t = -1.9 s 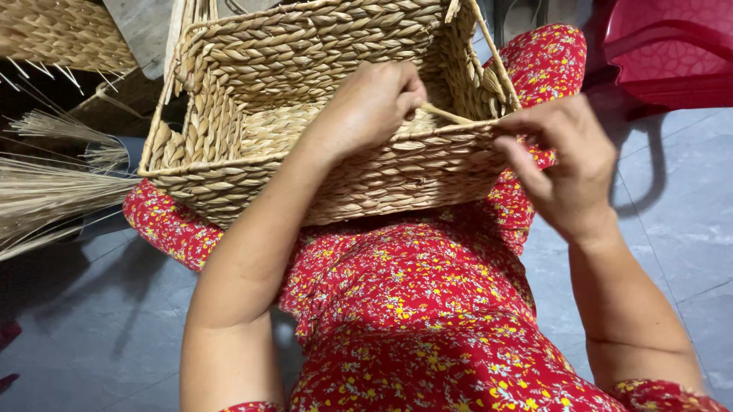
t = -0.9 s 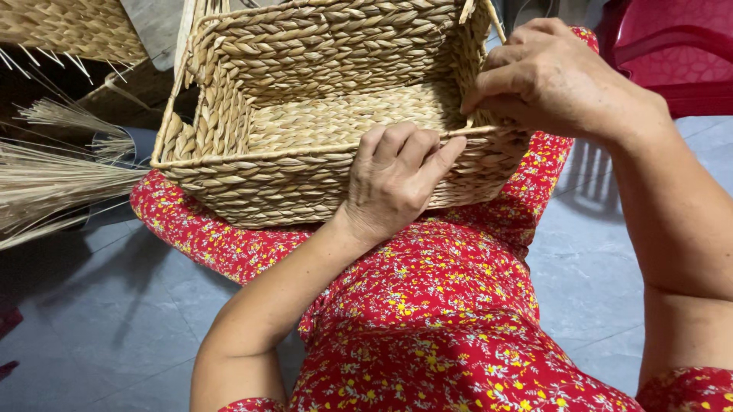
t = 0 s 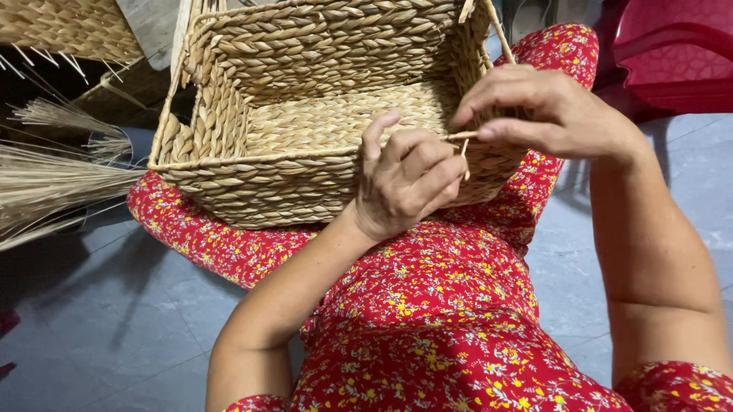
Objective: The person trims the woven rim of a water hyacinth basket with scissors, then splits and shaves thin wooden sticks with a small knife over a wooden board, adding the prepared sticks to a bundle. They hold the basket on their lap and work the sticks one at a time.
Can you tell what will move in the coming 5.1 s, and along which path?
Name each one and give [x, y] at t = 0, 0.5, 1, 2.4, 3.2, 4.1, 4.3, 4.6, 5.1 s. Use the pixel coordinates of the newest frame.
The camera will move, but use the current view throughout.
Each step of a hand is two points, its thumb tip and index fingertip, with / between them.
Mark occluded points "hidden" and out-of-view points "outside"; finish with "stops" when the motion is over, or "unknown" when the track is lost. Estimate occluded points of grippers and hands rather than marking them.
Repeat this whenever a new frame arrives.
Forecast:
woven water hyacinth basket: [334, 114] [336, 115] [331, 115] [326, 114] [336, 114] [331, 126] [330, 125] [336, 124] [320, 133]
left hand: [457, 176]/[459, 164] [433, 173]/[433, 161] [425, 142]/[418, 133] [405, 130]/[415, 122] [388, 183]/[369, 136] [294, 170]/[255, 158] [293, 199]/[275, 143] [295, 188]/[281, 154] [242, 142]/[209, 157]
right hand: [483, 135]/[466, 122] [468, 157]/[464, 133] [466, 162]/[478, 150] [489, 130]/[500, 105] [500, 155]/[507, 120] [352, 156]/[368, 140] [355, 180]/[349, 135] [354, 178]/[366, 152] [589, 93]/[572, 69]

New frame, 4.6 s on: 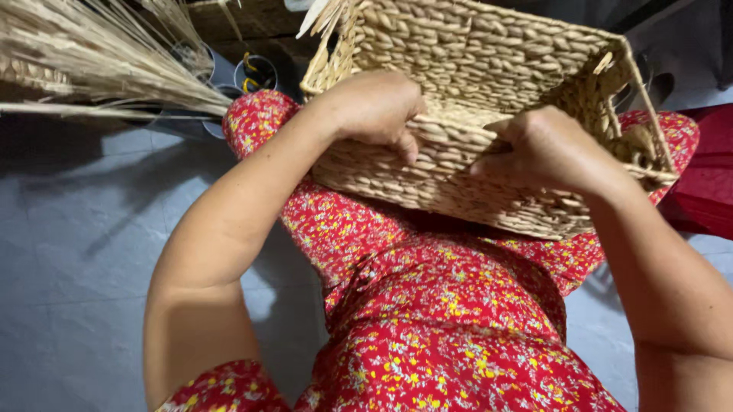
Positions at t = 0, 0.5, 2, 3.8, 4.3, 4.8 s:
woven water hyacinth basket: [481, 117] [488, 117] [475, 98] [482, 50] [477, 53] [486, 17]
left hand: [412, 161]/[409, 125] [402, 98]/[356, 101] [281, 41]/[301, 41] [325, 93]/[327, 57] [326, 92]/[323, 73] [427, 42]/[430, 21]
right hand: [476, 172]/[492, 153] [732, 174]/[714, 149] [632, 340]/[645, 307] outside unknown

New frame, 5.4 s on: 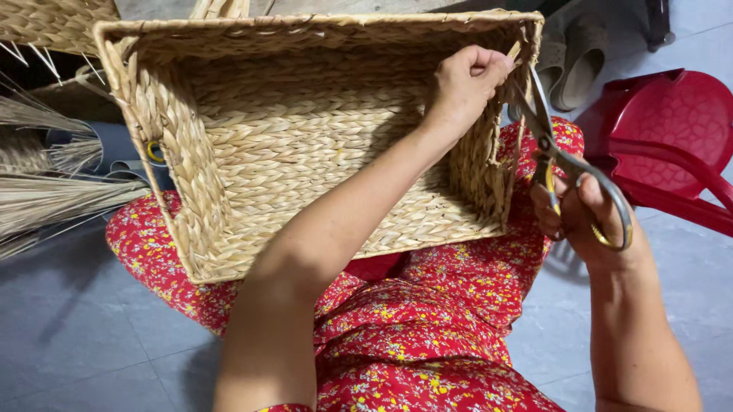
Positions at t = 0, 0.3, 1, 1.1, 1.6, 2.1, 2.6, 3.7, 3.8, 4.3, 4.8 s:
large metal scissors: [552, 151] [555, 140] [542, 121] [542, 119] [534, 144] [542, 147] [541, 137] [542, 141] [543, 142] [539, 135] [531, 134]
left hand: [508, 60]/[503, 66] [502, 59]/[501, 67] [503, 62]/[503, 75] [502, 62]/[502, 76] [486, 75]/[485, 71] [509, 70]/[504, 76] [496, 62]/[492, 60] [514, 32]/[512, 50] [509, 37]/[505, 54] [508, 39]/[504, 44] [515, 4]/[510, 7]
right hand: [594, 184]/[543, 165] [596, 167]/[540, 146] [551, 138]/[529, 122] [550, 140]/[532, 123] [547, 177]/[527, 152] [562, 171]/[529, 151] [554, 164]/[526, 147] [565, 169]/[524, 149] [566, 166]/[532, 167] [564, 159]/[523, 146] [564, 140]/[509, 129]

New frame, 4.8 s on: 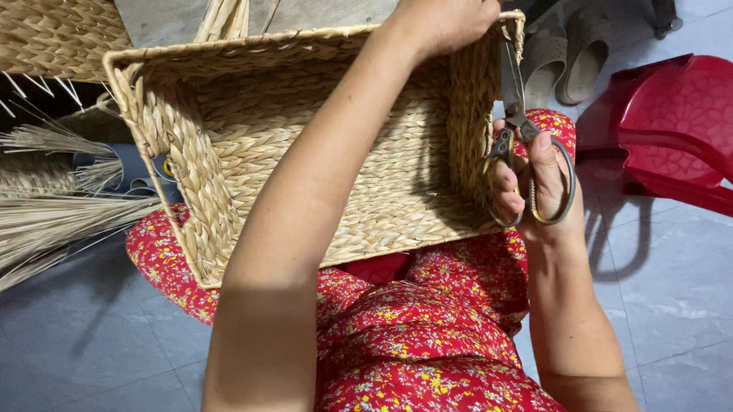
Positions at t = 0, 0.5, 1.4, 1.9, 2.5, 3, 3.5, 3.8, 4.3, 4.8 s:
woven water hyacinth basket: [323, 149] [323, 149] hidden hidden [326, 142] [335, 144] [356, 149] [362, 149] [368, 148] [367, 147]
large metal scissors: [518, 128] [516, 125] [514, 124] [528, 156] [560, 179] [505, 158] [519, 189] [417, 174] [372, 172] [338, 168]
left hand: [500, 4]/[496, 7] [509, 26]/[521, 9] unknown
right hand: [552, 132]/[500, 125] [552, 138]/[498, 126] [541, 132]/[493, 123] [550, 170]/[516, 155] [574, 220]/[545, 181] [532, 180]/[491, 159] [519, 233]/[516, 180] [441, 213]/[434, 167] [391, 196]/[379, 158] [362, 189]/[342, 155]

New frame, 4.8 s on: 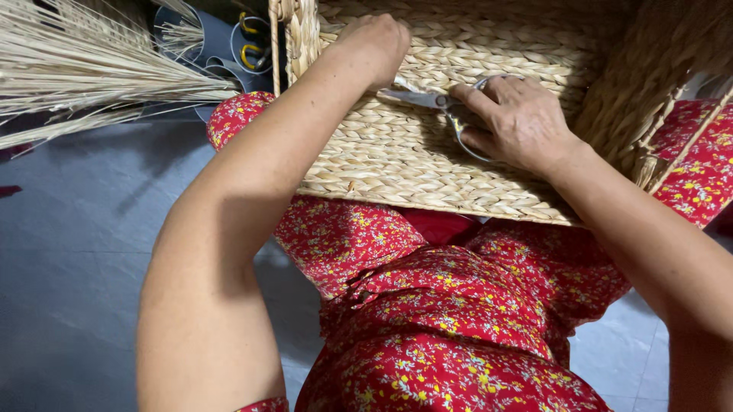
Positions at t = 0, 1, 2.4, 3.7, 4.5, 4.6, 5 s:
woven water hyacinth basket: [481, 89] [485, 83] [436, 89] [474, 82] [475, 103] [476, 98] [497, 76]
large metal scissors: [447, 103] [486, 101] [609, 222] [659, 251] [709, 193] [725, 181] outside
left hand: [382, 60]/[390, 46] [387, 32]/[389, 27] [537, 169]/[541, 168] [533, 169]/[543, 170] [258, 104]/[238, 69] [271, 84]/[258, 51] [295, 63]/[293, 36]
right hand: [464, 135]/[458, 89] [499, 134]/[490, 84] [618, 274]/[629, 215] [644, 258]/[643, 220] [720, 203]/[707, 198] [701, 194]/[707, 191] [718, 173]/outside

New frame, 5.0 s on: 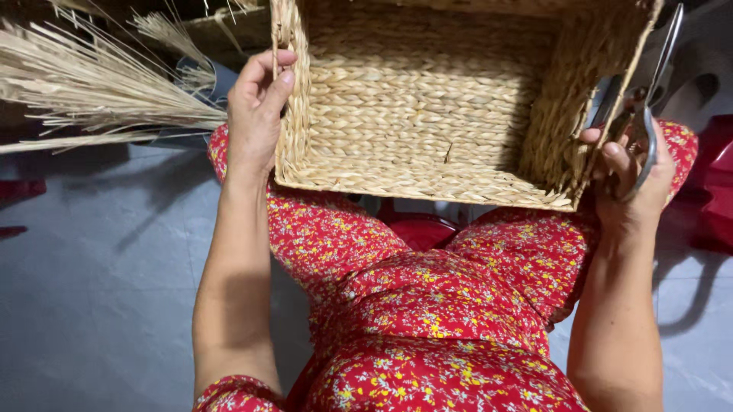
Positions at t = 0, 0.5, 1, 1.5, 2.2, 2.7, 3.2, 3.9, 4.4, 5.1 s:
woven water hyacinth basket: [447, 94] [468, 84] [466, 86] [450, 101] [522, 120] [500, 48] [447, 61] [480, 79] [468, 89] [471, 110]
large metal scissors: [644, 112] [679, 95] [679, 99] [661, 107] hidden hidden hidden hidden hidden hidden
left hand: [292, 74]/[292, 58] [294, 50]/[307, 29] [291, 61]/[310, 43] [245, 84]/[300, 88] [389, 257]/[401, 246] [338, 151]/[362, 143] [321, 106]/[343, 93] [321, 106]/[324, 84] [276, 92]/[294, 85] [227, 46]/[275, 38]
right hand: [610, 149]/[627, 127] [675, 128]/[666, 95] [666, 137]/[667, 108] [647, 142]/[645, 123] [666, 66]/[636, 47] [680, 11]/outside [617, 17]/[594, 4] [606, 52]/[587, 36] [604, 48]/[588, 31] [600, 58]/[586, 39]

